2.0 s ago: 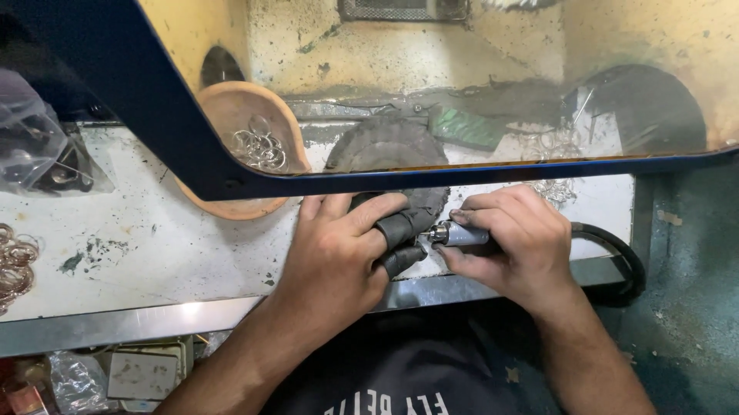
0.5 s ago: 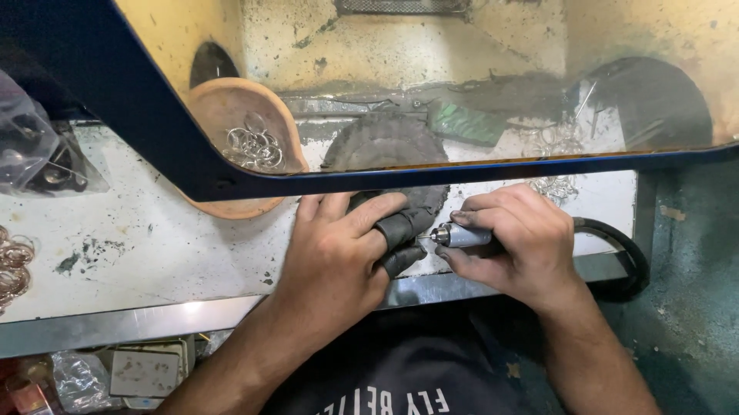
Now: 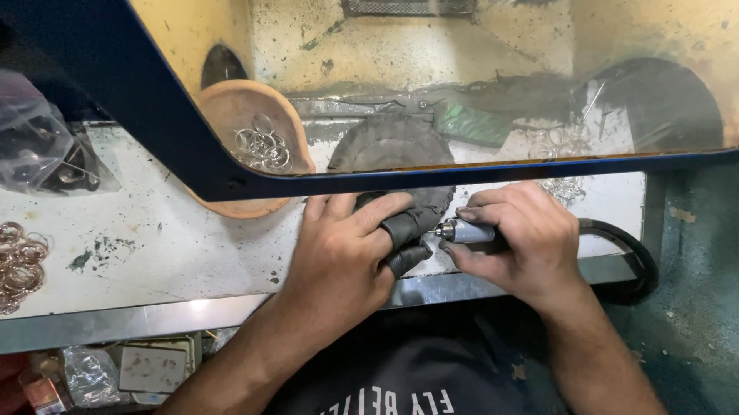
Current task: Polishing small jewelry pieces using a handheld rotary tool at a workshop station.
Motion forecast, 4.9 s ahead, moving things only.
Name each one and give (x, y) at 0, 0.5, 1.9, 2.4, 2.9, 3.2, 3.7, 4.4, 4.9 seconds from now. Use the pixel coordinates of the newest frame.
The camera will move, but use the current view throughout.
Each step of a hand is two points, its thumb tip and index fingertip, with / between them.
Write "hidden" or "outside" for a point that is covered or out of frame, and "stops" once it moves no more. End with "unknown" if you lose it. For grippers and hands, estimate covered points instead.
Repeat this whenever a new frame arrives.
handheld rotary tool: (468, 232) (469, 233) (468, 233) (469, 231) (468, 232) (470, 233) (468, 235) (540, 227) (542, 230)
left hand: (393, 253)/(418, 221) (420, 249)/(403, 233) (395, 248)/(396, 238) (396, 250)/(395, 237) (413, 249)/(402, 233) (419, 248)/(409, 226) (417, 250)/(406, 229) (407, 252)/(394, 226) (415, 277)/(380, 228)
right hand: (443, 240)/(468, 216) (443, 242)/(466, 216) (441, 243)/(466, 217) (444, 239)/(467, 215) (442, 241)/(465, 217) (444, 243)/(467, 217) (444, 246)/(467, 219) (515, 232)/(555, 218) (525, 222)/(556, 218)

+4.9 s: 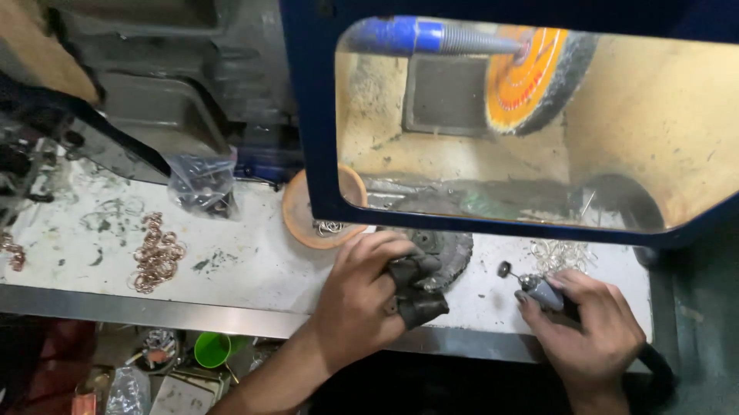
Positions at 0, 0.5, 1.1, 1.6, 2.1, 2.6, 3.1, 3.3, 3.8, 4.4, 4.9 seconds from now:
handheld rotary tool: (544, 293) (540, 297) (622, 321) (644, 300) (620, 272) (639, 290) (572, 241) (594, 254) (590, 295) (602, 304) (597, 301)
left hand: (435, 305)/(413, 263) (368, 287)/(329, 238) (437, 346)/(438, 316) (437, 341)/(438, 314) (435, 332)/(444, 307) (431, 333)/(441, 315) (442, 346)/(434, 317) (443, 345)/(441, 313) (434, 343)/(432, 317) (436, 339)/(438, 313) (446, 343)/(443, 315)
right hand: (530, 286)/(554, 283) (524, 290)/(548, 283) (591, 320)/(634, 302) (612, 296)/(641, 281) (612, 271)/(626, 275) (622, 292)/(632, 275) (558, 243)/(569, 206) (577, 258)/(593, 232) (574, 300)/(589, 263) (579, 299)/(599, 272) (577, 303)/(598, 273)

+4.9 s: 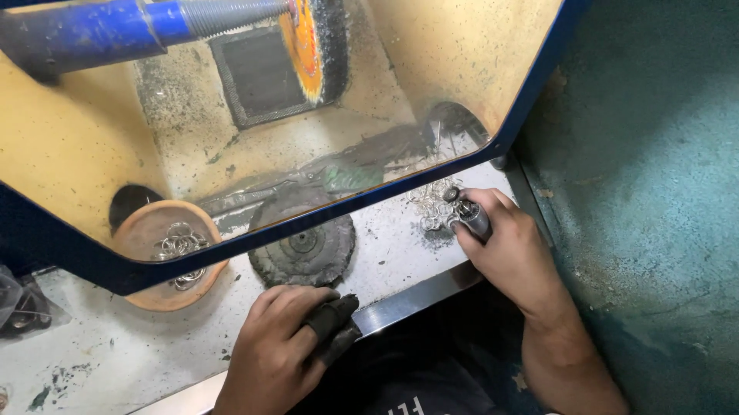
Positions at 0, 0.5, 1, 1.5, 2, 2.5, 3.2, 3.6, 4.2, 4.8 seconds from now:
handheld rotary tool: (473, 219) (472, 225) (346, 246) (353, 241) (371, 244) (409, 200) (371, 228) (381, 234) (378, 257) (377, 259)
small silver ring: (453, 222) (450, 230) (335, 263) (338, 273) (334, 276) (333, 274) (337, 272) stops
left hand: (354, 331)/(341, 306) (350, 333)/(334, 313) (340, 332)/(324, 305) (336, 289)/(313, 272) (335, 290)/(317, 269) (341, 287)/(318, 266) (323, 292)/(318, 264) (342, 283)/(318, 271) (314, 293)/(317, 282) (317, 292)/(318, 281)
right hand: (460, 227)/(465, 194) (457, 233)/(460, 205) (346, 266)/(333, 232) (341, 271)/(338, 226) (355, 259)/(371, 223) (390, 206)/(415, 187) (349, 274)/(368, 207) (372, 251)/(380, 221) (364, 273)/(369, 245) (362, 274)/(368, 246)

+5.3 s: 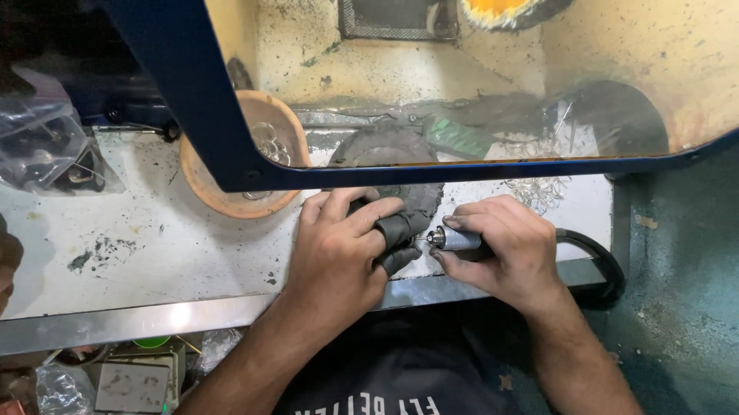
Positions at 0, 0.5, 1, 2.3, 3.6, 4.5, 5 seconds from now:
left hand: (386, 252)/(383, 247) (405, 247)/(385, 245) (367, 260)/(379, 250) (369, 258)/(385, 247) (413, 248)/(393, 241) (417, 252)/(396, 238) (369, 256)/(389, 243)

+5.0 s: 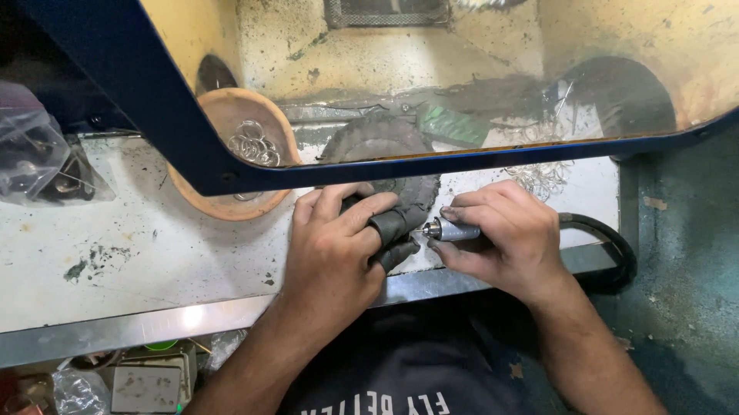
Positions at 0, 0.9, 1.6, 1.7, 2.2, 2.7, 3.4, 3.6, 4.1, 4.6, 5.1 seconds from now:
handheld rotary tool: (456, 229) (457, 229) (455, 228) (457, 227) (456, 231) (510, 225) (507, 224) (506, 227) (503, 219) (503, 225) (506, 227)
small silver ring: (417, 236) (416, 237) (417, 236) (417, 236) (417, 237) (410, 235) (409, 232) (399, 248) hidden hidden hidden
left hand: (365, 254)/(384, 240) (387, 246)/(384, 239) (365, 251)/(384, 239) (392, 242)/(386, 239) (378, 251)/(383, 243) (400, 252)/(381, 237) (397, 259)/(381, 233) (401, 266)/(369, 238) (300, 233)/(267, 193) (255, 211)/(237, 190) (255, 198)/(225, 172)
right hand: (429, 240)/(451, 216) (434, 240)/(450, 213) (430, 239)/(450, 215) (433, 239)/(451, 214) (429, 242)/(452, 216) (486, 229)/(521, 213) (488, 221)/(514, 214) (480, 225)/(513, 210) (486, 221)/(513, 199) (486, 220)/(513, 202) (487, 225)/(514, 209)

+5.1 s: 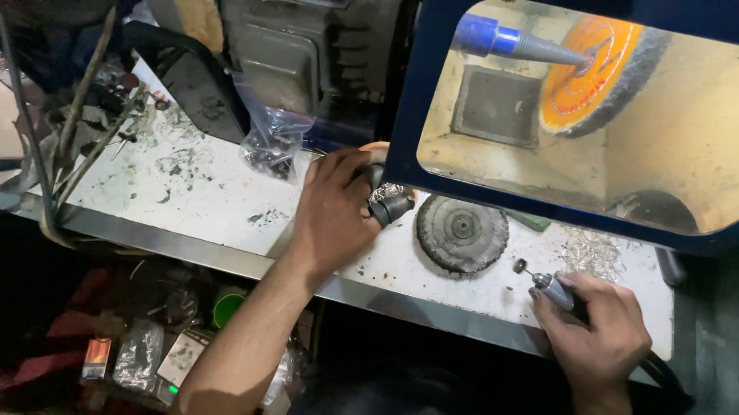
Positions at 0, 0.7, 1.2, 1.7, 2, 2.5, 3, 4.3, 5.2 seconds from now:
handheld rotary tool: (558, 292) (557, 289) (560, 288) (565, 290) (576, 297) (583, 307) (577, 300) (662, 313) (607, 238)
left hand: (393, 200)/(377, 184) (321, 188)/(336, 177) (340, 176)/(358, 178) (331, 183)/(332, 163) (361, 199)/(345, 165) (473, 306)/(473, 282) (458, 290)/(464, 269) (469, 312)/(461, 285) (471, 300)/(481, 276)
right hand: (542, 288)/(567, 277) (537, 287)/(565, 273) (545, 279)/(568, 273) (542, 281)/(569, 276) (547, 288)/(575, 282) (564, 302)/(580, 296) (553, 293)/(576, 286) (638, 306)/(653, 294) (605, 245)/(605, 224)

